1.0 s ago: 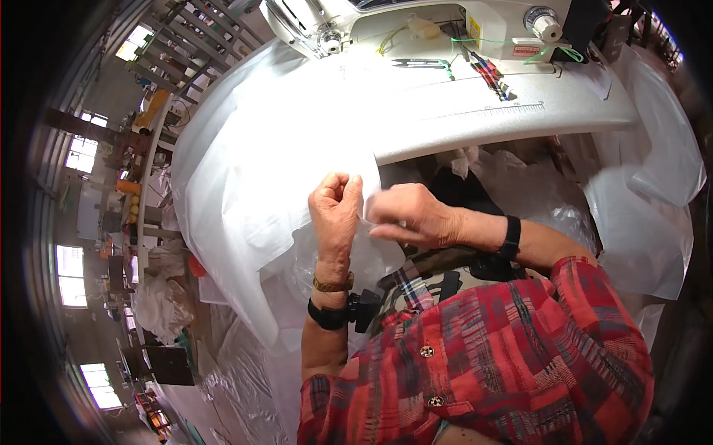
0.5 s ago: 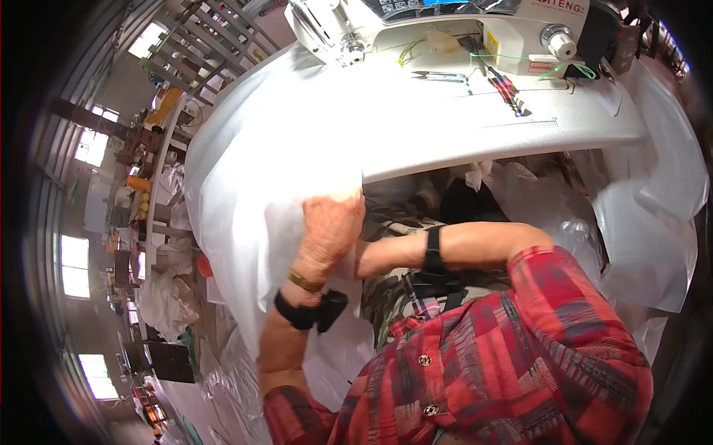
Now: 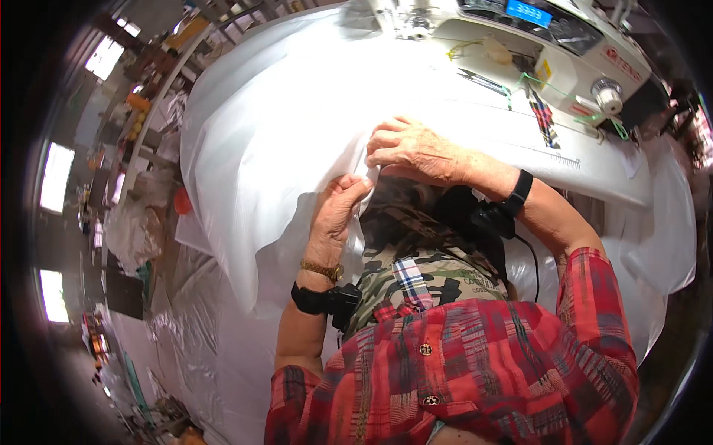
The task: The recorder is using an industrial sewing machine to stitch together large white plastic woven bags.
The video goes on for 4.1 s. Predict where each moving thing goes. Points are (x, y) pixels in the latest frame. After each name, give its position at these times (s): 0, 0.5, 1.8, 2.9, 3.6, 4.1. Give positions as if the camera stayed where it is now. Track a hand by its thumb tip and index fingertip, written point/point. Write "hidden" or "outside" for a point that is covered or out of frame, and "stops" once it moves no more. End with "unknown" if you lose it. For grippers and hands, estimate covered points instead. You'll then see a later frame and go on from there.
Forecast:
large white woven plastic bag: (284, 150) (287, 151) (302, 140) (318, 112) (313, 102) (295, 107)
left hand: (369, 180)/(368, 181) (381, 194)/(372, 167) (390, 183)/(390, 174) (390, 111)/(387, 103) (384, 100)/(380, 56) (384, 80)/(371, 53)
right hand: (389, 173)/(375, 163) (385, 179)/(382, 170) (403, 102)/(406, 90) (404, 93)/(397, 91) (401, 101)/(405, 97) (400, 88)/(403, 81)

